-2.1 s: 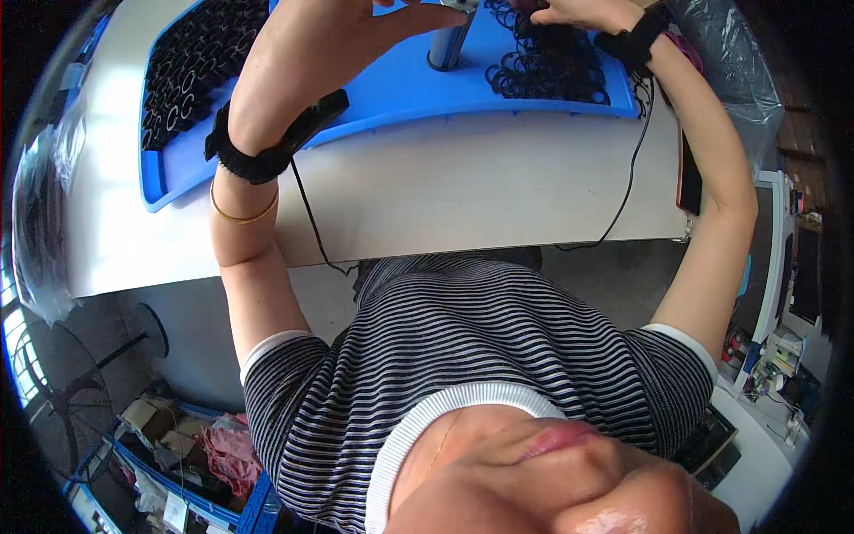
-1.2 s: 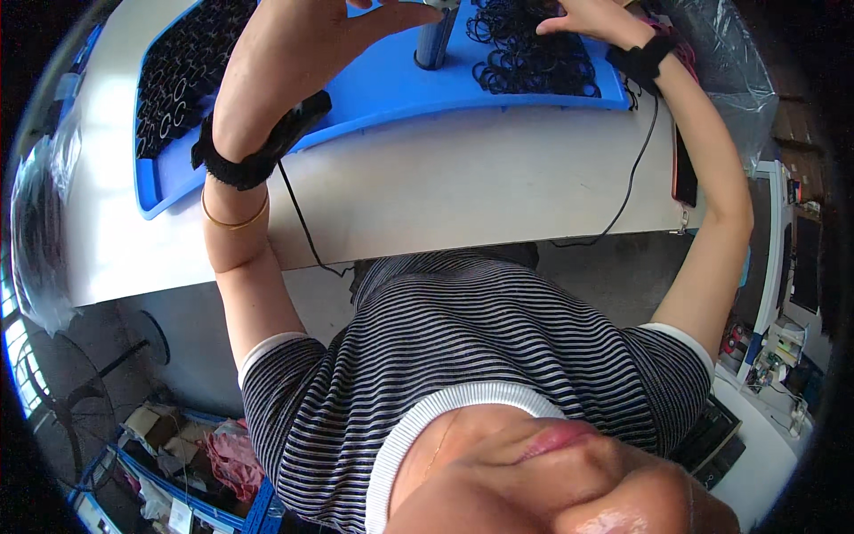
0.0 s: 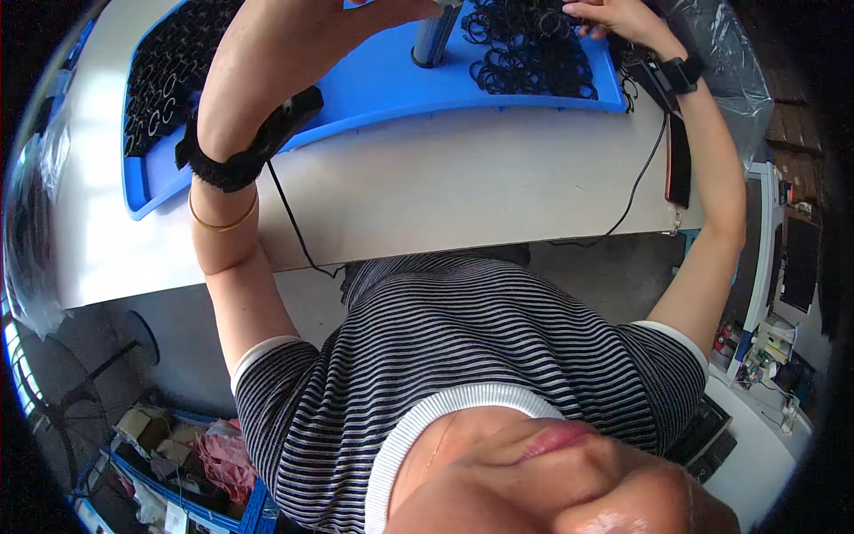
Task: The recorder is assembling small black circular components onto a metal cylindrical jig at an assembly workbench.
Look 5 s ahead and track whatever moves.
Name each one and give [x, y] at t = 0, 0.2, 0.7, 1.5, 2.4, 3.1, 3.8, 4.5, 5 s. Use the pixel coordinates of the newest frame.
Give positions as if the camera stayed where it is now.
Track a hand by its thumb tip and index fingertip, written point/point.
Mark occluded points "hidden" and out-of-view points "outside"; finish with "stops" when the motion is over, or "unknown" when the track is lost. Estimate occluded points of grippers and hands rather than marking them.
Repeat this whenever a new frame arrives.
left hand: [430, 6]/outside [419, 6]/outside [437, 6]/outside [414, 4]/outside [424, 2]/outside outside outside outside outside
right hand: [568, 7]/[569, 8] [573, 25]/[580, 21] [560, 1]/[566, 1] outside/[579, 1] [558, 4]/[560, 4] outside outside outside outside

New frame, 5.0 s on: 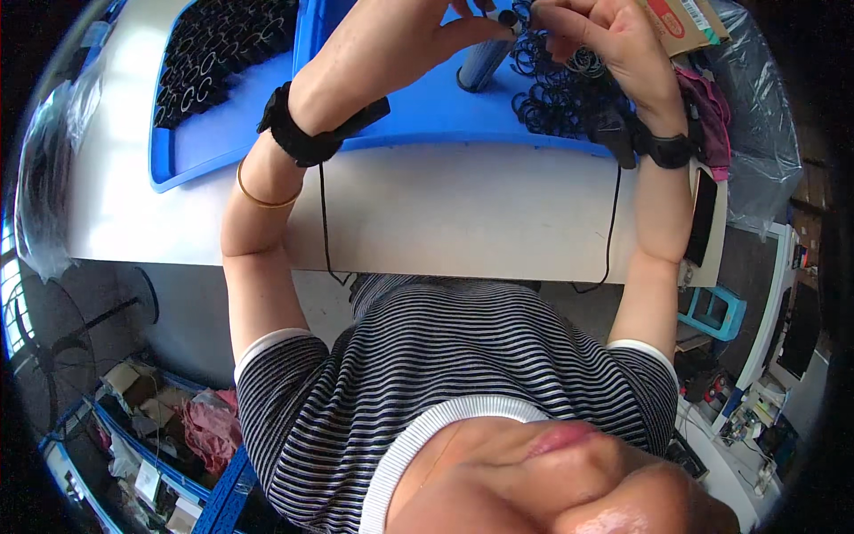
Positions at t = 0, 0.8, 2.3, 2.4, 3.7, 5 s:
left hand: [504, 32]/outside [506, 40]/outside [479, 45]/outside [474, 44]/outside [469, 45]/outside [462, 48]/[470, 1]
right hand: [544, 9]/outside [541, 31]/[520, 10] [579, 69]/[582, 46] [579, 66]/[584, 45] [590, 50]/[602, 44] [587, 51]/[602, 35]

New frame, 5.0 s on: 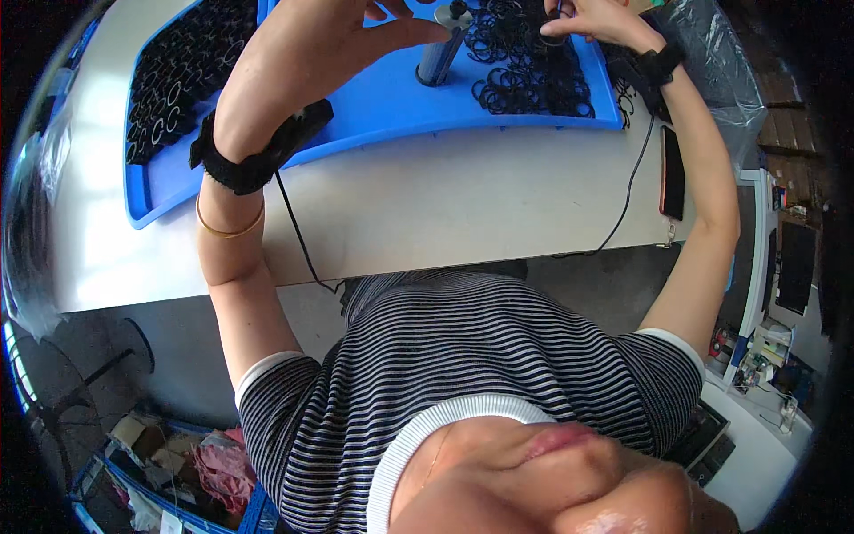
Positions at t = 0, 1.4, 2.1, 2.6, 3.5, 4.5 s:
right hand: [547, 32]/[558, 15] [555, 48]/[559, 28] [574, 34]/[574, 24] [571, 11]/[570, 11] outside [559, 7]/outside

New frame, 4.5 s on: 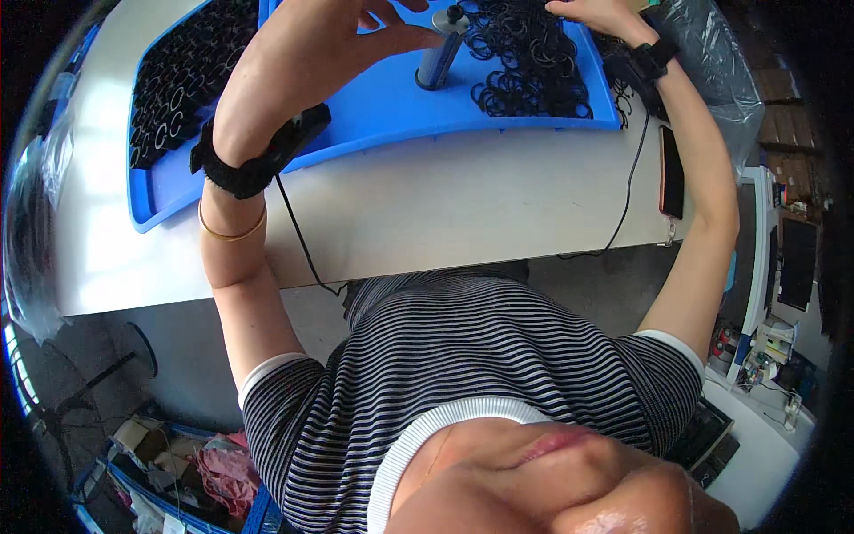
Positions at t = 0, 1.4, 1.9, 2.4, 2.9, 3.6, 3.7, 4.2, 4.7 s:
left hand: [429, 40]/outside [429, 38]/outside [429, 41]/outside [429, 39]/outside [426, 33]/outside [416, 30]/outside [420, 31]/outside [530, 96]/[541, 8] [537, 45]/[530, 43]
right hand: [549, 8]/[555, 0] [521, 91]/[518, 70] [549, 53]/[547, 41] [559, 45]/[560, 38] [573, 37]/[567, 30] [565, 36]/[556, 26] [565, 28]/[564, 20] [576, 14]/[576, 5] [558, 19]/[550, 4]

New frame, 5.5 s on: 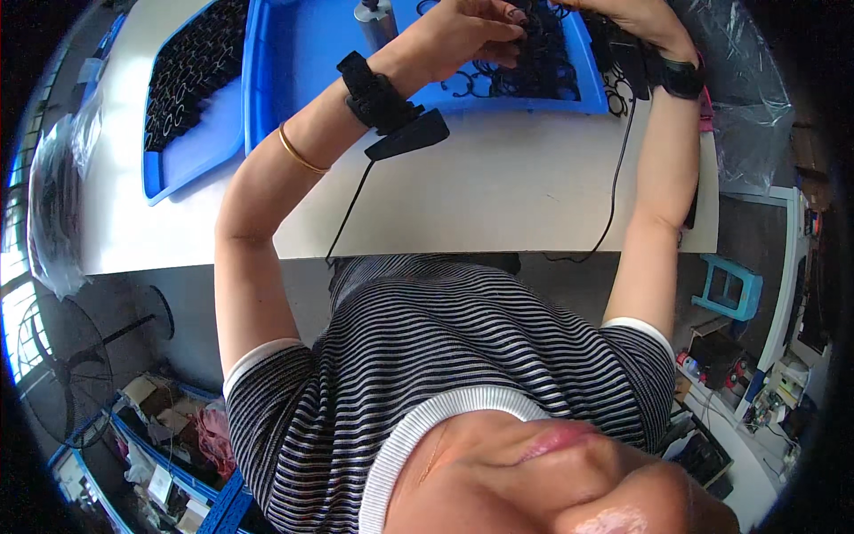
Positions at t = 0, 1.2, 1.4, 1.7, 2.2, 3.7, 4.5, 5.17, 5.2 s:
left hand: [514, 27]/[518, 24] [513, 5]/[517, 7] outside outside/[515, 1] [514, 3]/[518, 4] [524, 15]/[519, 9] outside/[518, 5] outside/[513, 5] outside/[510, 5]
right hand: outside outside outside [548, 5]/[547, 1] [546, 2]/outside outside outside outside/[552, 1] outside/[550, 1]

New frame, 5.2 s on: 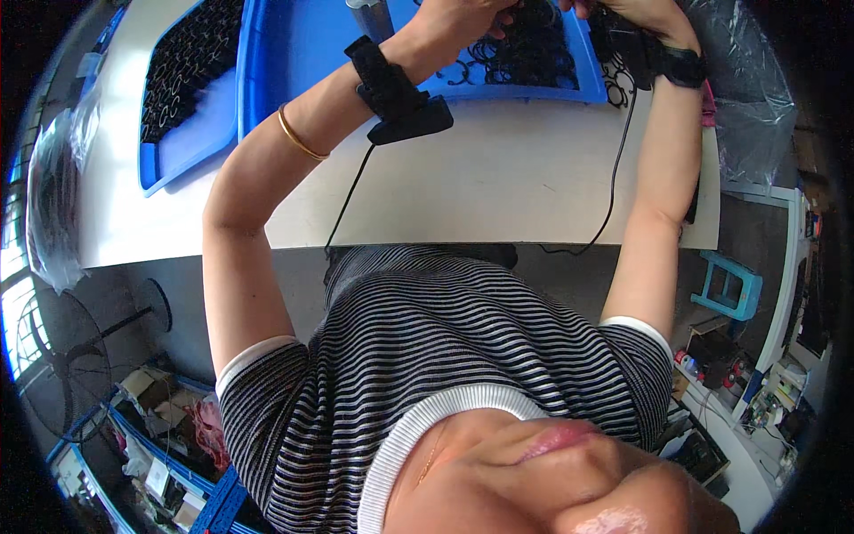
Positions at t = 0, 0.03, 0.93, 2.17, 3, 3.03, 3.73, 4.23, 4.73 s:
black plastic ring: hidden hidden hidden hidden [525, 1] [525, 1] [454, 18] [410, 11] [416, 7]
black plastic ring: hidden hidden hidden hidden hidden hidden outside [488, 7] outside
left hand: outside outside outside outside outside/[521, 6] outside/[521, 6] [432, 0]/[439, 6] [385, 12]/[394, 15] [392, 2]/[402, 1]
right hand: outside outside outside outside outside outside outside [491, 12]/[493, 13] outside

